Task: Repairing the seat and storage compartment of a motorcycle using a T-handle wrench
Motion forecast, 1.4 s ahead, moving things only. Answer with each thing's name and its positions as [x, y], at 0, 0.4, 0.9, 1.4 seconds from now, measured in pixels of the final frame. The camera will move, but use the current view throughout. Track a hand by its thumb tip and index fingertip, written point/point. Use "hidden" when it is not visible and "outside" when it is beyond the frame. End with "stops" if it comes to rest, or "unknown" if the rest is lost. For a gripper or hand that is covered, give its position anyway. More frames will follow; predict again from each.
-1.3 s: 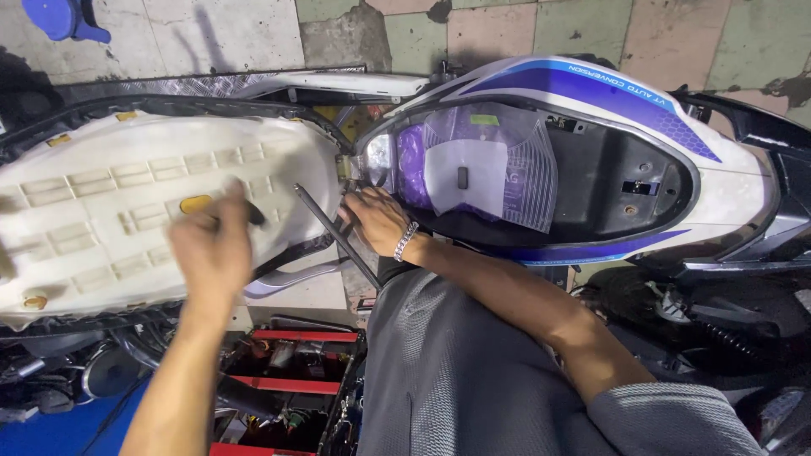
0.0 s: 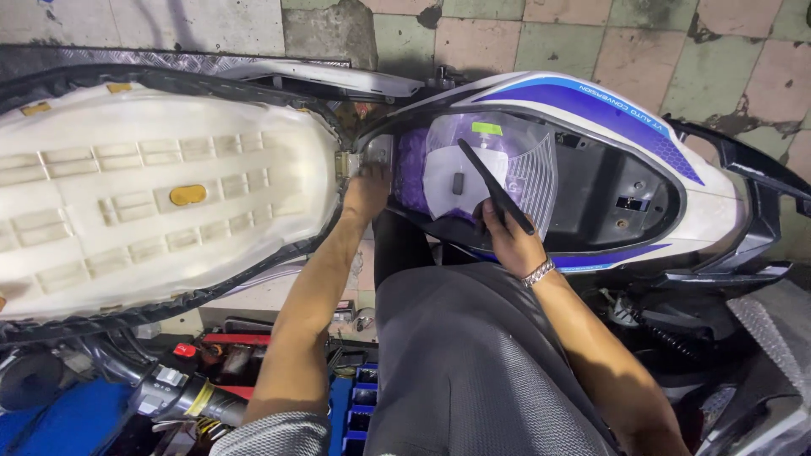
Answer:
black T-handle wrench: [497, 187] [458, 185] [364, 135] [362, 147]
left hand: [383, 183]/[382, 172] [382, 180]/[384, 190] [370, 205]/[374, 211] [368, 206]/[370, 206]
right hand: [485, 203]/[486, 220] [449, 162]/[422, 178] [374, 124]/[357, 137] [370, 139]/[354, 145]

